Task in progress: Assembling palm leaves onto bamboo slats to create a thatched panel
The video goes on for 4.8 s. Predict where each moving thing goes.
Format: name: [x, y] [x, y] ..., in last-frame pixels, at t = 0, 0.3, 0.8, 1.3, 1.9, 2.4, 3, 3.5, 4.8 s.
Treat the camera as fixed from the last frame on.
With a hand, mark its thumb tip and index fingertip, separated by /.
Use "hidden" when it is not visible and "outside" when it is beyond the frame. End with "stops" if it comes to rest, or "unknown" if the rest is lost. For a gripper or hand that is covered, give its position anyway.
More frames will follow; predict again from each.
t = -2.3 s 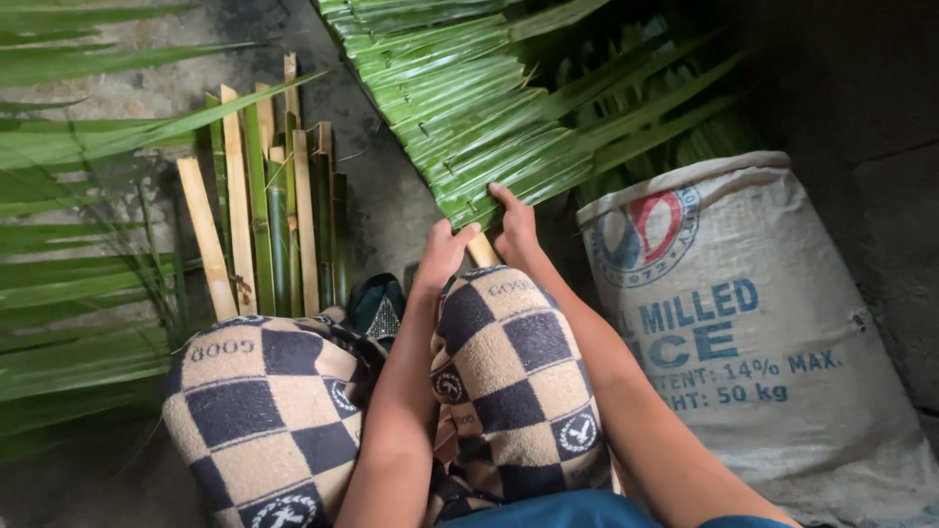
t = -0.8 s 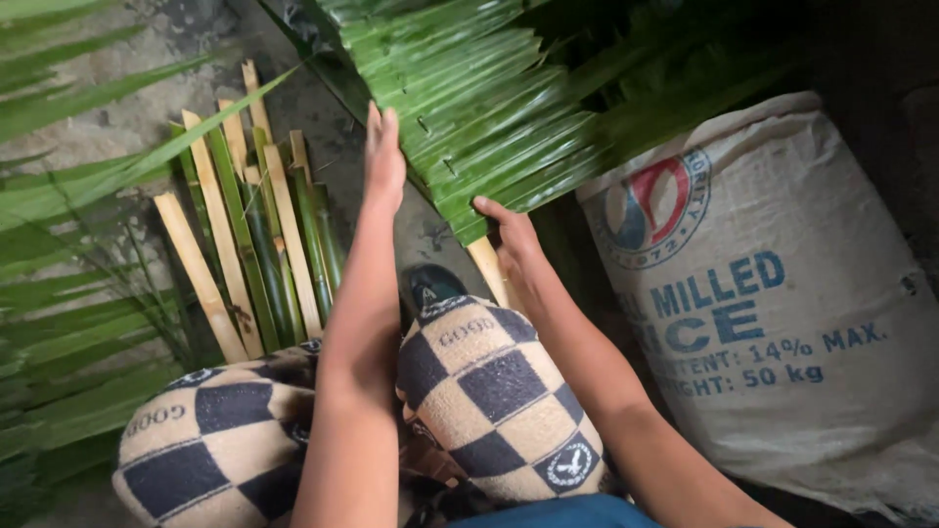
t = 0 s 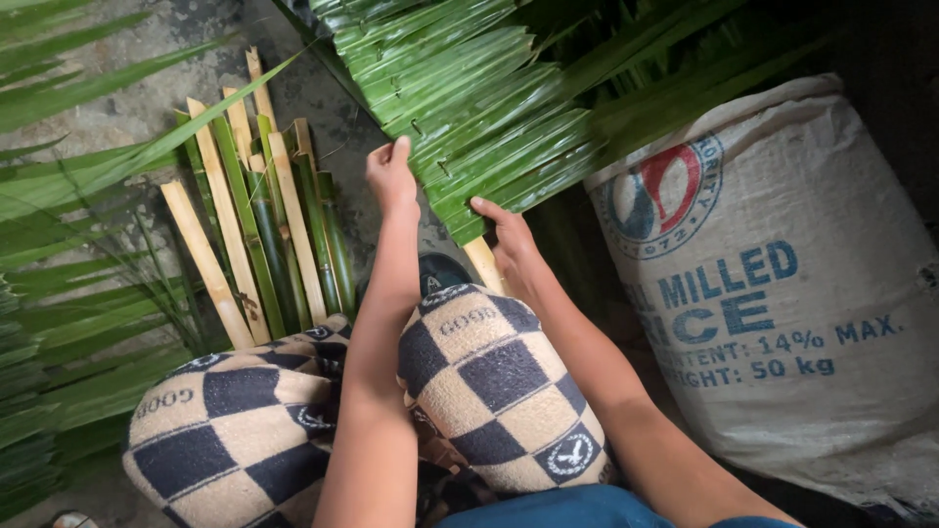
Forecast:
palm leaf panel on bamboo slat: [455, 106] [458, 115] [464, 128] [461, 128] [450, 129] [450, 127] [441, 114] [433, 116] [384, 83]
narrow green palm leaf: hidden hidden hidden hidden hidden hidden [761, 429] [859, 202] hidden
left hand: [402, 140]/[394, 145] [426, 147]/[402, 145] [450, 220]/[455, 227] [452, 222]/[453, 219] [438, 222]/[440, 220] [436, 222]/[439, 218] [421, 200]/[428, 199] [416, 200]/[414, 196] [399, 184]/[400, 188]
right hand: [474, 205]/[487, 199] [471, 209]/[484, 202] [481, 210]/[492, 206] [477, 208]/[484, 199] [566, 268]/[582, 259] [573, 276]/[588, 266] [802, 375]/[788, 374] [757, 298]/[787, 288] [575, 254]/[575, 249]

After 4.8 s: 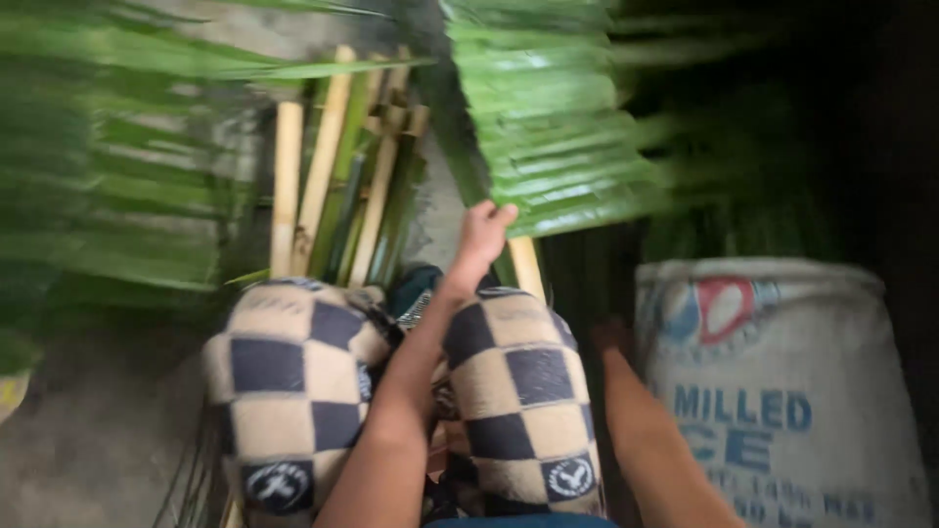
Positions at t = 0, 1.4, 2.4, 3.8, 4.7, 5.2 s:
palm leaf panel on bamboo slat: [543, 125] [575, 150] [560, 145] [553, 147] stops
long green palm leaf: hidden [742, 212] [407, 199] [469, 259] [471, 256] [470, 269]
left hand: [514, 211]/[511, 214] [528, 218]/[533, 220] [518, 216]/[513, 214] [508, 210]/[507, 212] [506, 212]/[505, 216] [509, 224]/[513, 231]
right hand: [610, 335]/[612, 331] [793, 298]/[794, 282] [606, 284]/[660, 276] [566, 222]/[573, 236] [584, 219]/[586, 224] [583, 232]/[587, 237]

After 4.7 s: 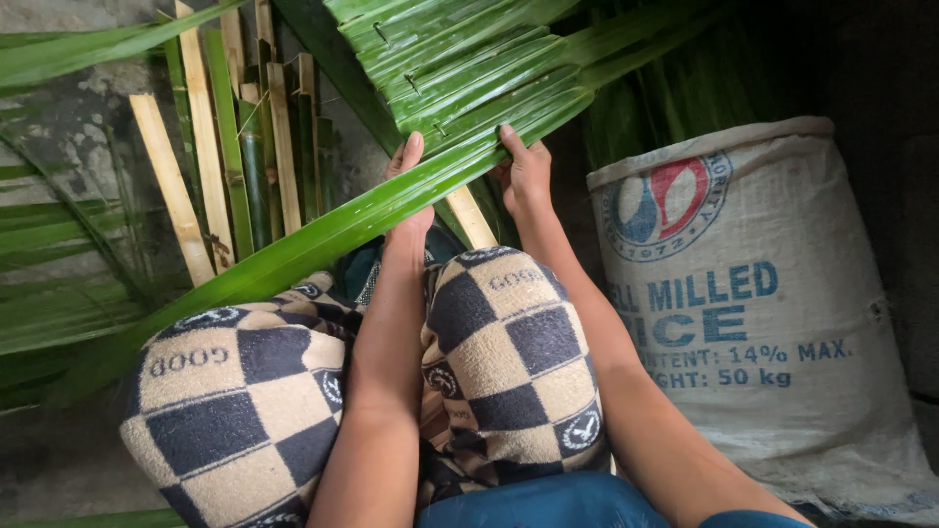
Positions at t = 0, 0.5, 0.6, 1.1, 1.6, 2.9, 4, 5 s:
palm leaf panel on bamboo slat: [455, 51] [453, 56] [446, 55] [464, 67] [467, 81] [461, 84] [461, 91] [472, 87]
long green palm leaf: [393, 202] [397, 217] [396, 225] [418, 230] [417, 228] [417, 215] stops
left hand: [419, 141]/[419, 146] [426, 155]/[433, 162] [429, 166]/[434, 175] [442, 187]/[448, 192] [427, 175]/[449, 178] [443, 197]/[449, 203] [454, 195]/[451, 198] [471, 192]/[474, 215]
right hand: [508, 129]/[511, 135] [510, 145]/[515, 149] [514, 156]/[518, 157] [522, 169]/[528, 170] [512, 165]/[520, 165] [507, 147]/[524, 135] [463, 173]/[474, 178] [469, 179]/[477, 187]

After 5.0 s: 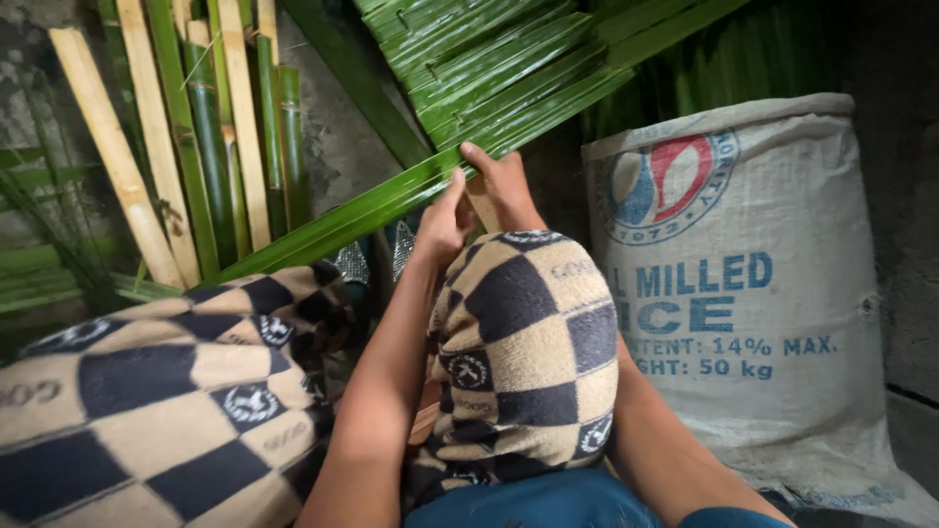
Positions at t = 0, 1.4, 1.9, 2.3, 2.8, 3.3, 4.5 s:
palm leaf panel on bamboo slat: [477, 47] outside outside outside [420, 3] outside [420, 16]
long green palm leaf: [411, 191] [425, 142] [572, 54] [534, 91] [483, 117] [467, 98] [473, 113]
left hand: [471, 169]/[470, 192] [529, 125]/[507, 87] [499, 89]/[488, 71] [461, 105]/[456, 104] [406, 124]/[404, 125] [393, 112]/[393, 118] [400, 123]/[403, 123]
right hand: [468, 153]/[475, 162] [550, 71]/[553, 76] [522, 68]/[527, 76] [457, 105]/[465, 105] [423, 144]/[445, 133] [438, 140]/[467, 83] unknown

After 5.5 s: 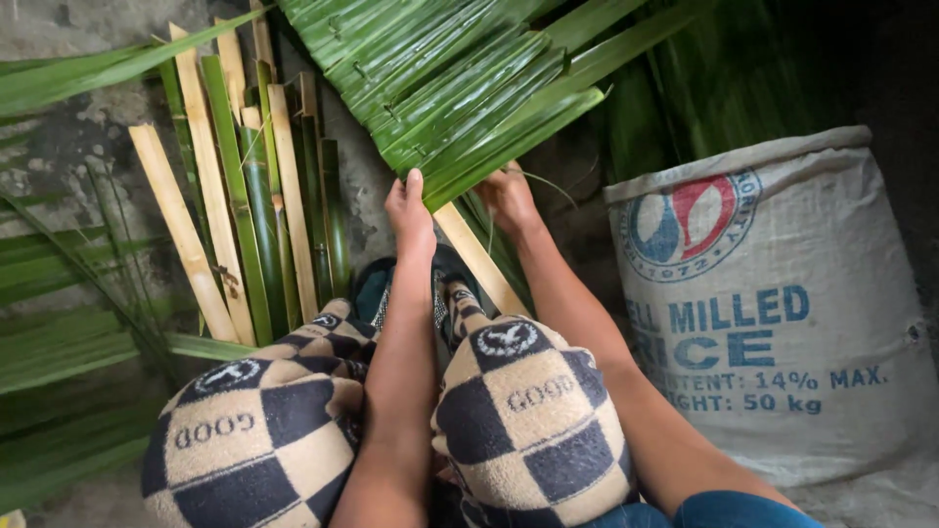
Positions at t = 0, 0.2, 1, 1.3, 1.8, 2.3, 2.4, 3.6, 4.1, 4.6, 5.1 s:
palm leaf panel on bamboo slat: [433, 70] [432, 67] [430, 71] [426, 74] [422, 65] [445, 52] [446, 52] [459, 83] stops
long green palm leaf: [491, 153] [490, 152] [496, 169] [491, 169] [491, 176] [519, 163] [521, 163] [524, 184] [532, 172] [509, 161] [512, 157]
thin stitching strip: [546, 180] [564, 179] [561, 261] [587, 239] [636, 198] [694, 149] [703, 142] hidden hidden hidden hidden
left hand: [414, 170]/[418, 167] [413, 171]/[418, 166] [409, 174]/[414, 173] [409, 176]/[414, 174] [409, 177]/[419, 180] [415, 160]/[426, 162] [418, 159]/[429, 158] [434, 185]/[446, 191] [435, 175]/[442, 179] [423, 171]/[425, 168] [411, 152]/[424, 154]
right hand: [474, 171]/[472, 150] [482, 152]/[486, 135] [504, 232]/[517, 191] [568, 162]/[557, 157] [557, 134]/[582, 146] [728, 108]/[749, 116] [746, 139]/[746, 154] [748, 35]/[754, 42] [481, 222]/[502, 184] [489, 173]/[490, 169] [500, 167]/[505, 167]

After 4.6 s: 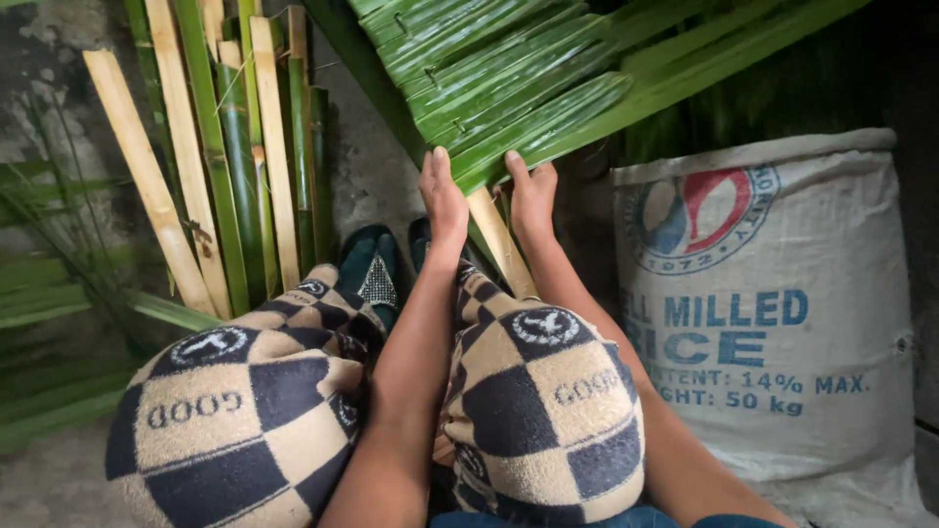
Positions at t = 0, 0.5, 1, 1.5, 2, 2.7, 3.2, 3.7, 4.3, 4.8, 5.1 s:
palm leaf panel on bamboo slat: [477, 56] [480, 57] [485, 56] [492, 67] [493, 70] [499, 61] [486, 69] [488, 75] [491, 83] [504, 79] [507, 75]
long green palm leaf: [528, 142] [531, 139] [535, 133] [533, 142] [539, 147] [553, 144] [539, 146] [549, 149] [552, 162] [557, 146] [558, 138]
left hand: [439, 145]/[438, 143] [430, 124]/[439, 127] [439, 132]/[446, 131] [452, 176]/[448, 172] [458, 186]/[456, 189] [497, 129]/[497, 105] [449, 185]/[445, 178] [467, 170]/[459, 165] [463, 198]/[457, 191] [492, 151]/[488, 132] [495, 165]/[493, 119]
right hand: [507, 154]/[508, 149] [518, 148]/[521, 148] [470, 163]/[480, 157] [489, 158]/[491, 162] [473, 180]/[490, 163] [494, 180]/[490, 164] [489, 174]/[495, 162] [469, 188]/[487, 167] [480, 206]/[487, 179] [489, 195]/[487, 174] [493, 188]/[489, 176]

